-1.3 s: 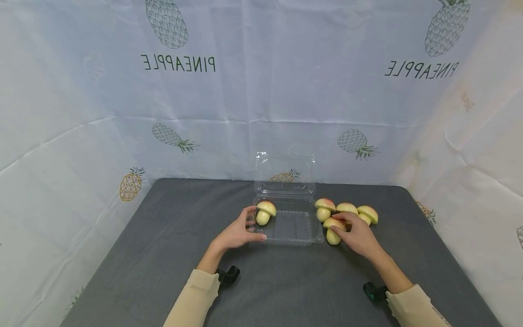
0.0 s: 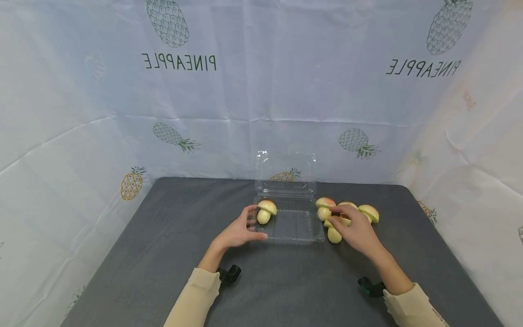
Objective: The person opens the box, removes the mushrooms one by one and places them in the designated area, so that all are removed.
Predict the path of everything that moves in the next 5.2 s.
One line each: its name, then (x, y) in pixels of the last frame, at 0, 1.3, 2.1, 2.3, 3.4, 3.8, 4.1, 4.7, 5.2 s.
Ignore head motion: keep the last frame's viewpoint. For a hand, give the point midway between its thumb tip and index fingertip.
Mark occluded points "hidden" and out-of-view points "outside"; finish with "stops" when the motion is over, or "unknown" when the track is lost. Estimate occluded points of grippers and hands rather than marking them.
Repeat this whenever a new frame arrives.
yellow toy mushroom with reddish cap: (266, 212) (266, 212) (266, 212) (266, 212) (266, 212) (266, 215) (268, 214) (271, 213) (279, 216)
right hand: (330, 217) (295, 210) (281, 209) (279, 208) (266, 205) (263, 207) (264, 206) (268, 206) (276, 208)

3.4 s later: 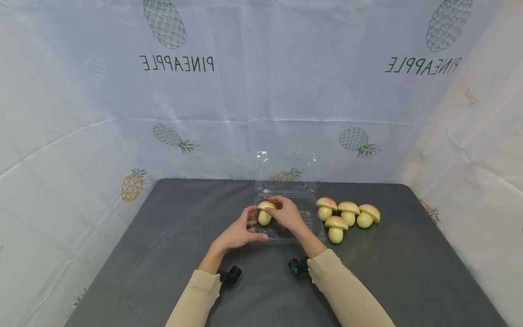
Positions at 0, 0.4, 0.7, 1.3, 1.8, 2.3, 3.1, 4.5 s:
yellow toy mushroom with reddish cap: (266, 213) (266, 215) (267, 215) (271, 214) (279, 216) (287, 218) (300, 221) (334, 225)
right hand: (266, 205) (263, 208) (264, 207) (268, 206) (275, 209) (284, 211) (297, 215) (333, 217)

